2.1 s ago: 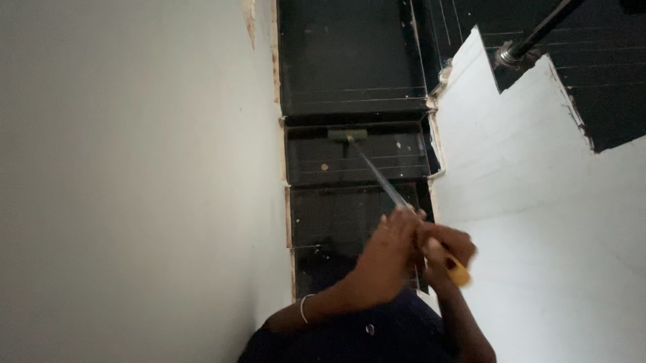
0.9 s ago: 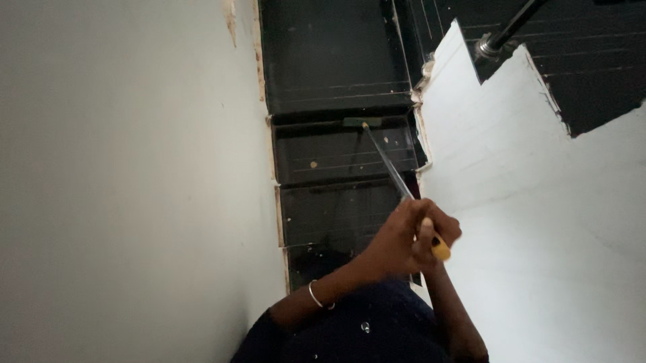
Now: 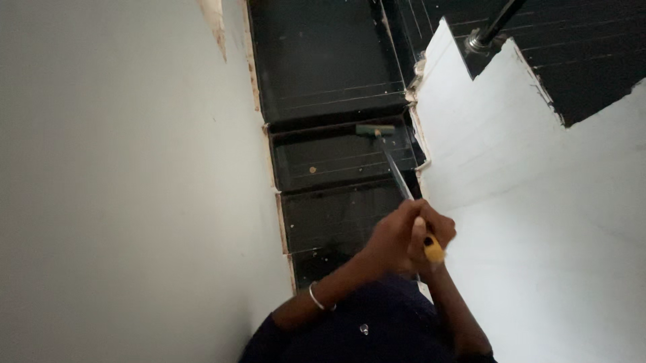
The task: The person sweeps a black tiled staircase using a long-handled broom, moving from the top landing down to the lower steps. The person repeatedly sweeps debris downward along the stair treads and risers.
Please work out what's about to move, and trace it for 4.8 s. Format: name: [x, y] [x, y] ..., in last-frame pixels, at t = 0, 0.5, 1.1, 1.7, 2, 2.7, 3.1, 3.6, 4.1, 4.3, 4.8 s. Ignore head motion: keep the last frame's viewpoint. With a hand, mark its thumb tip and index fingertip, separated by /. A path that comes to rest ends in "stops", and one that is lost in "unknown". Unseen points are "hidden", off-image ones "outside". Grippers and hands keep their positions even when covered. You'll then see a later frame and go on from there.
long-handled broom with green head and yellow grip: [400, 180] [408, 184] [407, 186] [406, 180] [402, 178] [397, 196] [400, 195] [401, 183] [400, 189] [394, 199] [379, 189]
left hand: [441, 243]/[431, 220] [440, 259]/[432, 213] [444, 256]/[435, 218] [441, 249]/[432, 209] [443, 251]/[434, 208] [451, 273]/[438, 228] [434, 250]/[426, 225] [434, 237]/[430, 218] [438, 239]/[429, 218] [439, 257]/[429, 232] [435, 235]/[428, 216]
right hand: [417, 216]/[417, 225] [420, 218]/[417, 222] [423, 229]/[420, 231] [418, 215]/[417, 222] [421, 217]/[421, 224] [430, 240]/[422, 238] [416, 239]/[413, 241] [418, 228]/[417, 224] [422, 230]/[422, 223] [427, 244]/[429, 240] [423, 225]/[416, 231]

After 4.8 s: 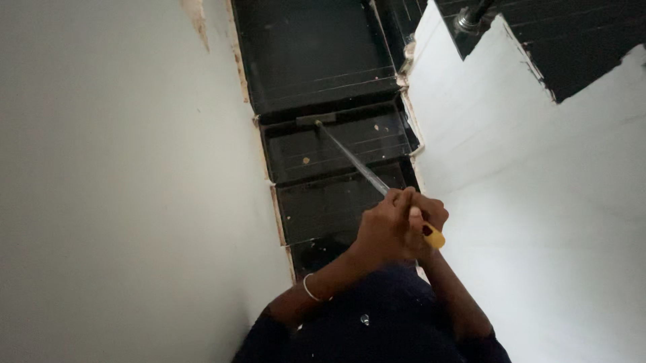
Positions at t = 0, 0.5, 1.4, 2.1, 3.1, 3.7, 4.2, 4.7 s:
long-handled broom with green head and yellow grip: [368, 174] [374, 183] [368, 190] [423, 208] [416, 184] [380, 161] [384, 175] [387, 173]
left hand: [426, 219]/[419, 200] [424, 256]/[424, 190] [362, 184]/[354, 181] [416, 212]/[410, 202] [422, 191]/[424, 174] [394, 190]/[386, 199] [403, 212]/[399, 205] [404, 211]/[401, 202]
right hand: [414, 209]/[407, 215] [446, 218]/[439, 218] [443, 243]/[431, 237] [551, 261]/[550, 259] [483, 212]/[480, 220] [362, 205]/[370, 205] [360, 221]/[371, 227] [361, 211]/[370, 220]

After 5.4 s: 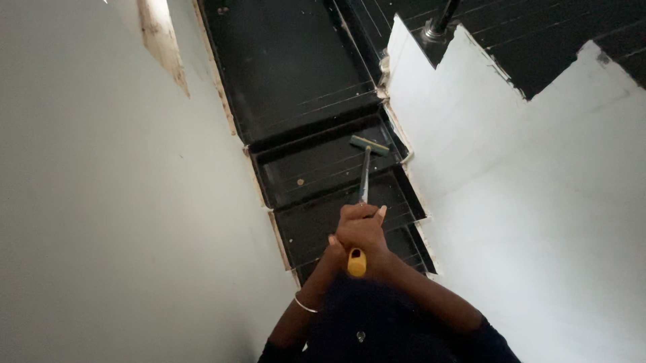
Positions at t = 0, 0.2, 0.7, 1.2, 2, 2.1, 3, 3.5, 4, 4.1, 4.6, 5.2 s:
long-handled broom with green head and yellow grip: [362, 193] [361, 182] [363, 176] [372, 180] [381, 177] [382, 172] [389, 177] [395, 190] [389, 188] [386, 190] [386, 204] [379, 197]
left hand: [379, 222]/[377, 216] [375, 207]/[370, 204] [392, 216]/[387, 205] [397, 217]/[393, 202] [414, 247]/[399, 195] [428, 254]/[403, 194] [430, 253]/[406, 198] [434, 271]/[414, 208] [435, 269]/[418, 217] [434, 276]/[418, 215] [426, 260]/[416, 225] [387, 239]/[385, 228]
right hand: [329, 242]/[344, 246] [336, 248]/[346, 244] [359, 245]/[375, 242] [374, 238]/[391, 238] [391, 221]/[393, 221] [392, 219]/[393, 219] [396, 224]/[397, 217] [406, 236]/[410, 235] [403, 226]/[406, 229] [402, 228]/[401, 231] [398, 243]/[401, 239] [354, 247]/[360, 231]

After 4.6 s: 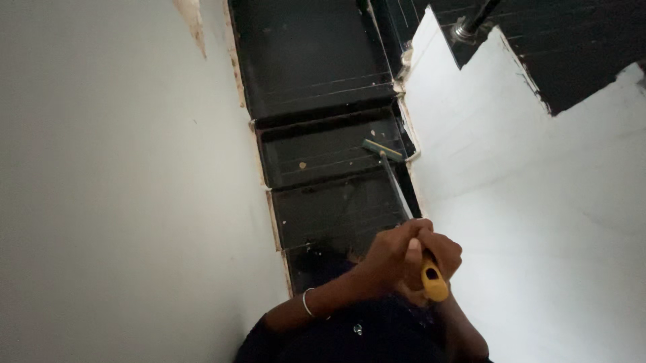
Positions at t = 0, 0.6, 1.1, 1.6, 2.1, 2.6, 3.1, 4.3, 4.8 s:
long-handled broom with green head and yellow grip: [402, 202] [395, 194] [392, 211] [395, 197] [398, 188] [401, 192] [395, 184] [390, 179] [386, 184]
left hand: [434, 264]/[428, 227] [397, 237]/[394, 227] [392, 239]/[389, 240] [386, 224]/[392, 220] [394, 226]/[399, 222] [412, 232]/[407, 221] [407, 225]/[406, 217] [416, 225]/[409, 211] [440, 270]/[425, 217]
right hand: [410, 242]/[412, 239] [363, 241]/[371, 225] [359, 244]/[363, 241] [358, 245]/[368, 233] [369, 235]/[377, 219] [382, 232]/[388, 227] [388, 244]/[393, 229] [393, 234]/[396, 227] [410, 236]/[416, 230]

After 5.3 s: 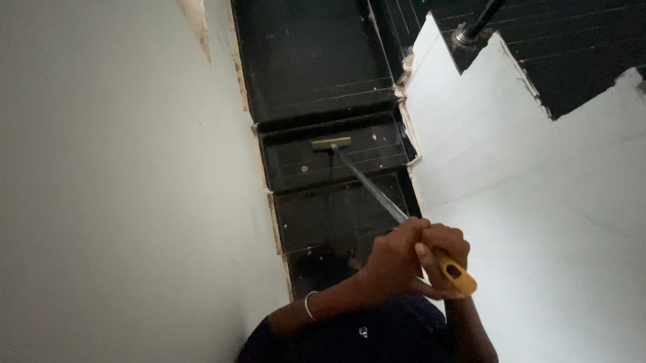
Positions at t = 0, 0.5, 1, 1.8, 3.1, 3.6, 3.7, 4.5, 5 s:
long-handled broom with green head and yellow grip: [383, 199] [380, 184] [379, 181] [374, 193] [357, 199] [347, 188] [352, 195] [331, 200] [331, 214]
left hand: [450, 285]/[431, 225] [440, 256]/[423, 215] [437, 264]/[422, 211] [433, 245]/[423, 221] [442, 275]/[418, 209] [438, 276]/[415, 208] [424, 276]/[411, 209] [366, 229]/[358, 216] [370, 250]/[362, 232]
right hand: [420, 242]/[421, 239] [416, 227]/[418, 223] [410, 226]/[413, 220] [412, 234]/[413, 232] [416, 227]/[411, 230] [408, 217]/[407, 223] [411, 225]/[410, 230] [374, 249]/[376, 256] [377, 261]/[375, 259]

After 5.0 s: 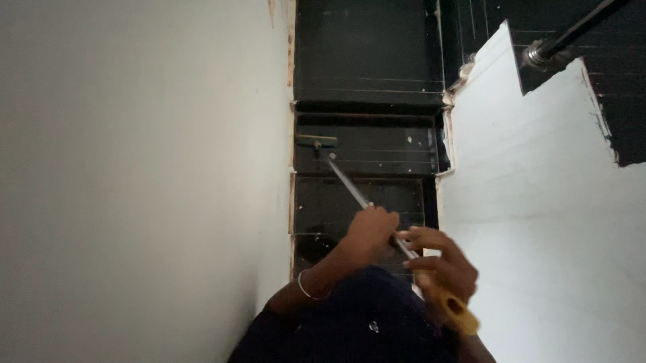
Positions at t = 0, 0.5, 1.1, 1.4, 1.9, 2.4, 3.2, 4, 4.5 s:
long-handled broom with green head and yellow grip: [363, 202] [369, 196] [376, 194] [394, 205] [404, 197] [410, 204] [410, 193] [411, 205] [405, 193]
left hand: [390, 247]/[386, 227] [403, 233]/[394, 221] [405, 238]/[401, 222] [430, 233]/[420, 223] [431, 242]/[427, 236] [415, 241]/[411, 238] [404, 231]/[402, 229] [433, 239]/[421, 235] [434, 234]/[424, 224]
right hand: [411, 261]/[406, 258] [438, 247]/[420, 246] [439, 246]/[427, 255] [464, 257]/[444, 263] [435, 250]/[425, 253] [394, 255]/[402, 269] [371, 244]/[381, 254] [426, 256]/[421, 260] [430, 241]/[426, 247]

